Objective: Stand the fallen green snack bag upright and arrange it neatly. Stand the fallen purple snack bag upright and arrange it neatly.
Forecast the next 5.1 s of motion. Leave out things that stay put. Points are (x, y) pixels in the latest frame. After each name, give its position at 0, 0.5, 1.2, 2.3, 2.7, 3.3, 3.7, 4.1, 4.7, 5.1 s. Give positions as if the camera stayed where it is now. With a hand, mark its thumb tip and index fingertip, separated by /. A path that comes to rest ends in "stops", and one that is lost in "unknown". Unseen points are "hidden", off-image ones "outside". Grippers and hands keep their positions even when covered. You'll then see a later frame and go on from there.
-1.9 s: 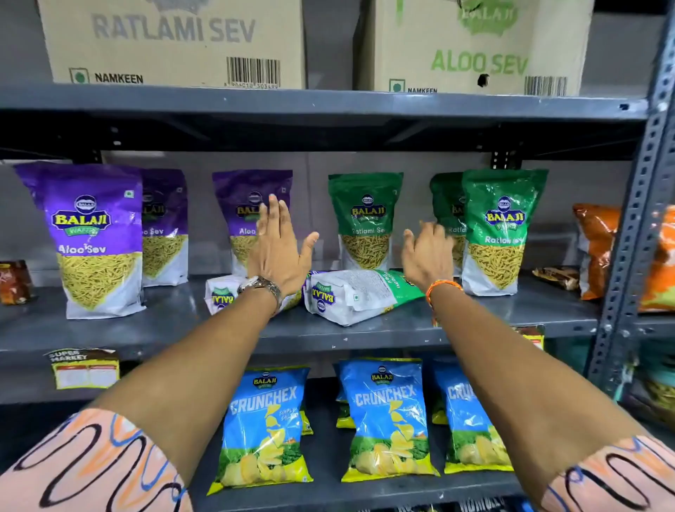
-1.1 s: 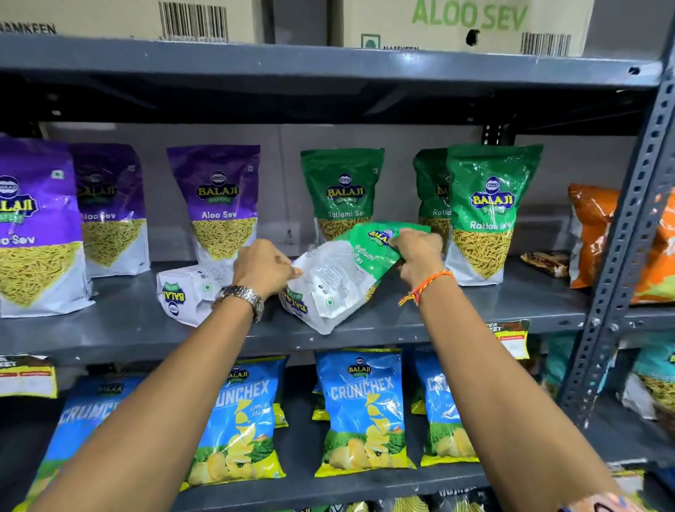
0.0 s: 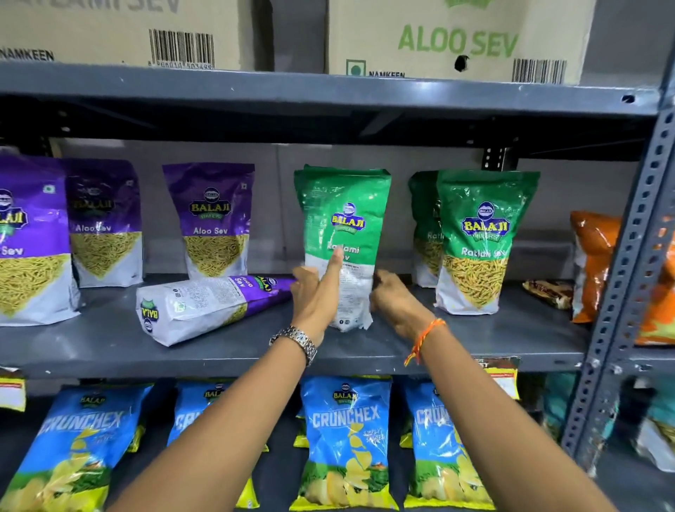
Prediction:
green Ratlami Sev snack bag: (344, 246) (344, 246) (351, 242) (256, 253) stops
purple Aloo Sev snack bag: (211, 306) (211, 306) (211, 306) (219, 242) (208, 241) (183, 260) (194, 301) (193, 275) (170, 246) (159, 248)
left hand: (343, 245)/(323, 276) (359, 252)/(329, 254) (308, 241)/(289, 236) (150, 294)/(132, 264) (166, 302)/(139, 277) (118, 239)/(173, 261) (156, 329)/(167, 321) (155, 355)/(166, 318) (143, 335)/(151, 298) (139, 340)/(148, 301)
right hand: (358, 297)/(344, 281) (358, 303)/(379, 263) (358, 277)/(393, 253) (182, 214)/(207, 204) (207, 221)/(209, 214) (153, 330)/(163, 304) (189, 365)/(220, 323) (180, 348)/(189, 317) (139, 334)/(177, 301) (129, 336)/(180, 298)

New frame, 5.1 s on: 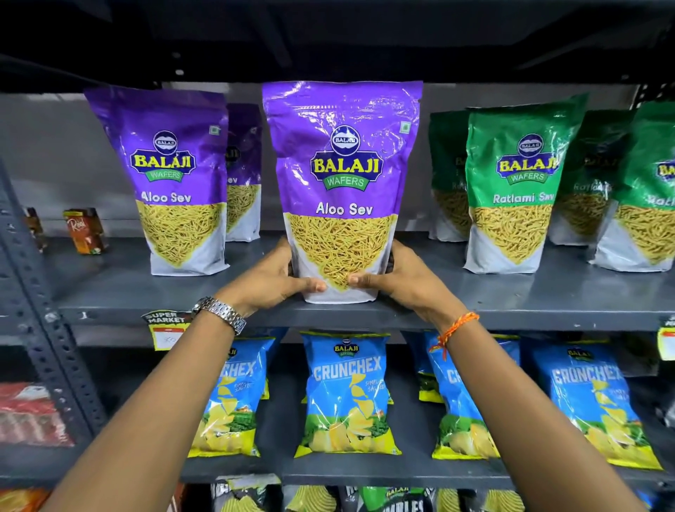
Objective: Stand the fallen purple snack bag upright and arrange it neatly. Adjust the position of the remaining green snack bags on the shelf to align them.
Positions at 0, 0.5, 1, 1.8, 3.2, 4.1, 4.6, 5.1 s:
green Ratlami Sev snack bag: (517, 190) (517, 190) (517, 190) (517, 190) (534, 197) (563, 201) stops
purple Aloo Sev snack bag: (172, 184) (172, 184) (162, 189) (141, 193) (288, 259) hidden hidden hidden
green Ratlami Sev snack bag: (644, 192) (644, 192) (644, 192) (644, 192) (644, 192) (644, 192) (639, 197) outside
left hand: (328, 289)/(313, 251) (167, 227)/(168, 228) (163, 234)/(149, 228) (144, 240)/(115, 230) (516, 270)/(510, 235) (651, 231)/(632, 197) (651, 267)/(592, 231) outside/(665, 247)
right hand: (347, 282)/(354, 248) (183, 243)/(219, 198) (166, 262)/(182, 243) (149, 275)/(171, 257) (541, 255)/(530, 244) outside outside outside

